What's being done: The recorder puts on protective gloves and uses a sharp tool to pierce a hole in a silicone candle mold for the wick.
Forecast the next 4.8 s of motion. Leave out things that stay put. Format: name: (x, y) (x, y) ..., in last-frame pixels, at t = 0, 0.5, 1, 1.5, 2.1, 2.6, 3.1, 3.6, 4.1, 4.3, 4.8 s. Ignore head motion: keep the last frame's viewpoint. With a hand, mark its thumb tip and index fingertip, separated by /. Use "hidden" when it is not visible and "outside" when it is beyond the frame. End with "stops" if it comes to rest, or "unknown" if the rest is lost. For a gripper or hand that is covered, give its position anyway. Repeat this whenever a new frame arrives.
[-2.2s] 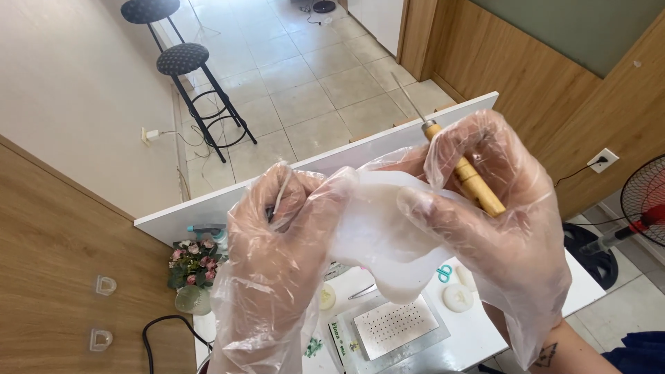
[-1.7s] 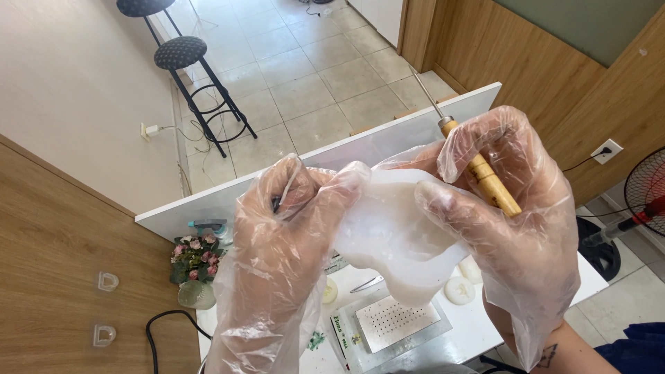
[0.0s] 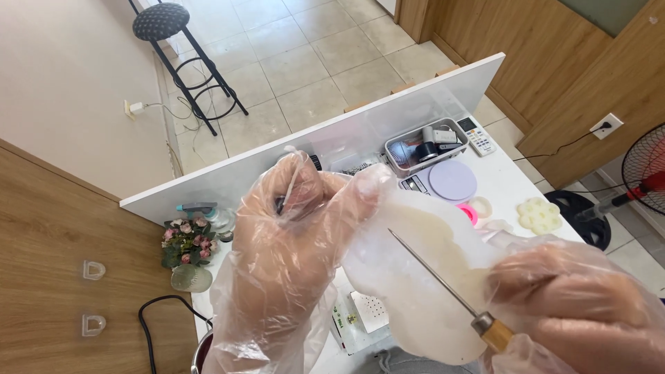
translucent white silicone candle mold: (424, 272) (423, 279) (407, 273) (424, 222) (404, 212) (377, 234) (367, 238) (356, 240) (371, 247) (336, 233) (351, 239)
awl with wooden handle: hidden hidden hidden hidden (439, 242) (429, 262) (392, 268) (396, 269) (422, 287) (509, 321) (371, 224)
candle wick with metal tab: (281, 203) (281, 206) (272, 215) (310, 243) (335, 221) (310, 225) (302, 246) (319, 272) hidden hidden hidden
left hand: (372, 305)/(318, 335) (370, 357)/(331, 365) (367, 219)/(341, 229) (371, 194)/(347, 226) (406, 196)/(372, 200) (360, 211)/(337, 198) (358, 240)/(323, 225) (356, 245)/(325, 248) (357, 235)/(328, 218) (334, 231)/(305, 210) (398, 241)/(342, 203)

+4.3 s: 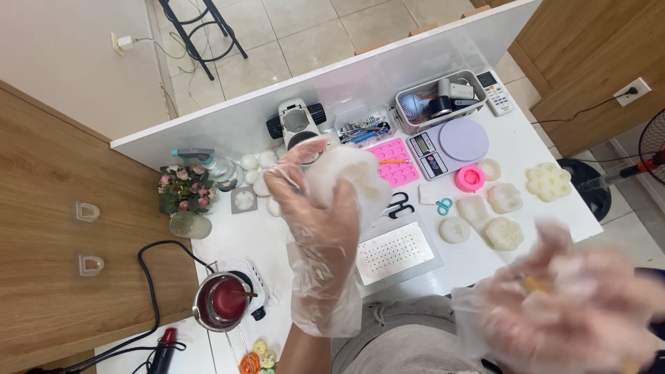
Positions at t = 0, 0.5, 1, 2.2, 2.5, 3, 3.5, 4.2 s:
translucent white silicone candle mold: (348, 185) (367, 192) (383, 193) (419, 218) (412, 236) (368, 232) (355, 213) (345, 213)
awl with wooden handle: (540, 289) (398, 175) (399, 154) (463, 191) (443, 172) (402, 185) (403, 190) (470, 214)
left hand: (346, 184)/(316, 157) (418, 198)/(361, 152) (400, 203)/(371, 150) (448, 218)/(429, 148) (413, 249)/(392, 162) (368, 210)/(370, 183) (349, 264)/(349, 174) (339, 240)/(345, 164)
right hand: (496, 287)/(519, 269) (374, 196)/(357, 155) (378, 168)/(358, 142) (408, 231)/(394, 162) (402, 210)/(381, 180) (397, 199)/(361, 180) (390, 202)/(378, 184) (422, 215)/(439, 191)

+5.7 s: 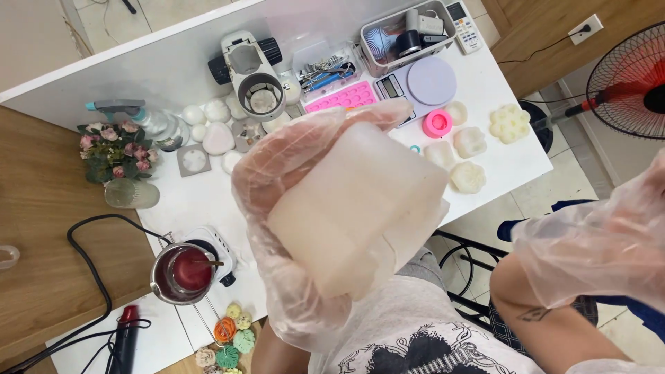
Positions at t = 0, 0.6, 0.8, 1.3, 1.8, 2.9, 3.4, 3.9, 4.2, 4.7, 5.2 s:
translucent white silicone candle mold: (359, 210) (450, 186) (448, 201) (479, 186) (495, 126) hidden hidden (446, 124) (465, 119) (463, 120) (445, 121)
awl with wooden handle: hidden (570, 294) (562, 291) (584, 281) (586, 256) (543, 228) (557, 234) (549, 228) (549, 231) (556, 239) (545, 238)
left hand: (326, 299)/(306, 119) (394, 189)/(406, 89) (399, 160)/(413, 81) (444, 194)/(452, 93) (417, 151)/(501, 66) unknown
right hand: (604, 229)/(601, 205) (638, 330)/(582, 280) (643, 357)/(569, 298) (623, 328)/(551, 271) (659, 304)/(602, 248) (569, 255)/(538, 220) (597, 260)/(570, 225) (579, 259)/(553, 220) (597, 269)/(550, 220) (607, 285)/(542, 228) (579, 283)/(527, 237)

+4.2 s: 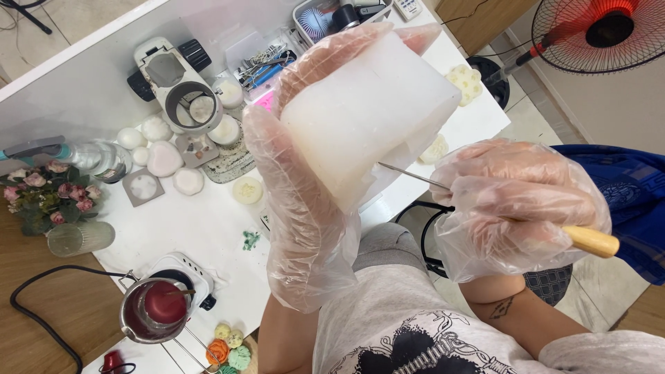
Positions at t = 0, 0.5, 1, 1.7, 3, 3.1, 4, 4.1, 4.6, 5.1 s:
translucent white silicone candle mold: (370, 118) (369, 120) (366, 115) (370, 122) (366, 109) (365, 107) (384, 123) (385, 122) (390, 123) (412, 133)
awl with wooden handle: (499, 207) (504, 216) (490, 222) (481, 219) (393, 64) (390, 62) (458, 163) (456, 161) (469, 171) (520, 207)
left hand: (252, 134)/(365, 58) (250, 132)/(367, 59) (272, 93)/(365, 56) (270, 104)/(386, 70) (380, 97)/(382, 55) (376, 105)/(378, 65) (410, 168)/(370, 76) (416, 165)/(372, 79) (410, 168)/(376, 72) (369, 115)/(390, 92)
right hand: (548, 241)/(499, 194) (557, 259)/(492, 206) (525, 267)/(475, 221) (451, 195)/(453, 177) (388, 58)/(386, 73) (386, 68)/(388, 79) (451, 179)/(449, 147) (452, 182)/(452, 147) (454, 156)/(470, 132) (563, 217)/(478, 191)

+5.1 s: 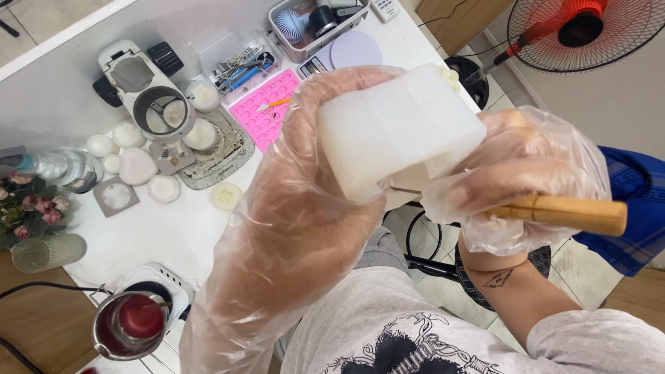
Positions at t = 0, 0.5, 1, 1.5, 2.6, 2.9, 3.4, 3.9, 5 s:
translucent white silicone candle mold: (400, 133) (416, 124) (422, 110) (360, 97) (363, 100) (371, 103) (386, 122) (366, 115) (357, 114)
awl with wooden handle: (509, 207) (499, 216) (528, 192) (558, 261) (475, 244) (473, 240) (474, 188) (473, 123) (457, 141)
left hand: (356, 115)/(377, 91) (410, 118)/(410, 81) (406, 131)/(399, 55) (368, 130)/(365, 44) (287, 132)/(278, 101) (358, 141)/(352, 59) (376, 157)/(377, 68) (370, 156)/(354, 57) (388, 171)/(345, 53)
right hand: (552, 217)/(467, 191) (433, 185)/(445, 175) (491, 181)/(483, 148) (526, 268)/(538, 237) (447, 233)/(466, 224) (448, 242)/(468, 223) (453, 177)/(439, 182) (430, 131)/(439, 130) (395, 165)/(440, 149)

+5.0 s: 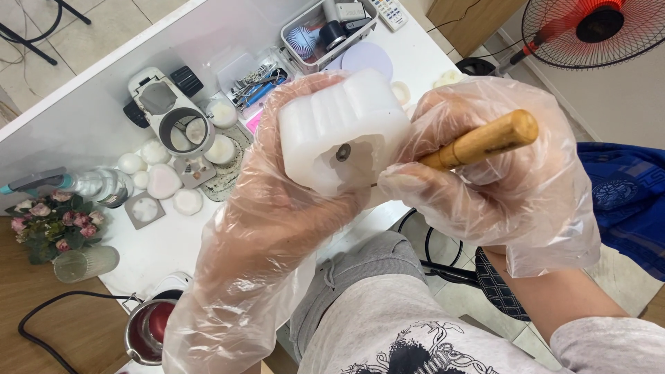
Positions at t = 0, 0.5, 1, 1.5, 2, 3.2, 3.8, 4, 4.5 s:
translucent white silicone candle mold: (345, 135) (338, 128) (329, 130) (325, 135) (328, 137) (327, 135) (324, 119) stops
awl with wooden handle: (445, 158) (437, 151) (530, 148) (463, 246) (461, 242) (394, 116) (352, 64) (352, 60) (348, 60)
candle wick with metal tab: (343, 152) (338, 145) (326, 140) (322, 150) (325, 149) (319, 145) (306, 126) (310, 119) (309, 119)
left hand: (378, 189)/(332, 78) (305, 139)/(288, 94) (353, 182)/(311, 78) (352, 185)/(313, 82) (346, 180)/(309, 87) (349, 153)/(323, 88) (268, 64)/(329, 72) (268, 71)/(327, 81) (269, 78)/(326, 81)
right hand: (384, 184)/(430, 165) (382, 179)/(416, 161) (485, 158)/(491, 120) (431, 252)/(417, 231) (414, 237)/(409, 227) (361, 126)/(375, 140) (356, 30)/(351, 71) (352, 26)/(347, 71) (343, 29)/(346, 74)

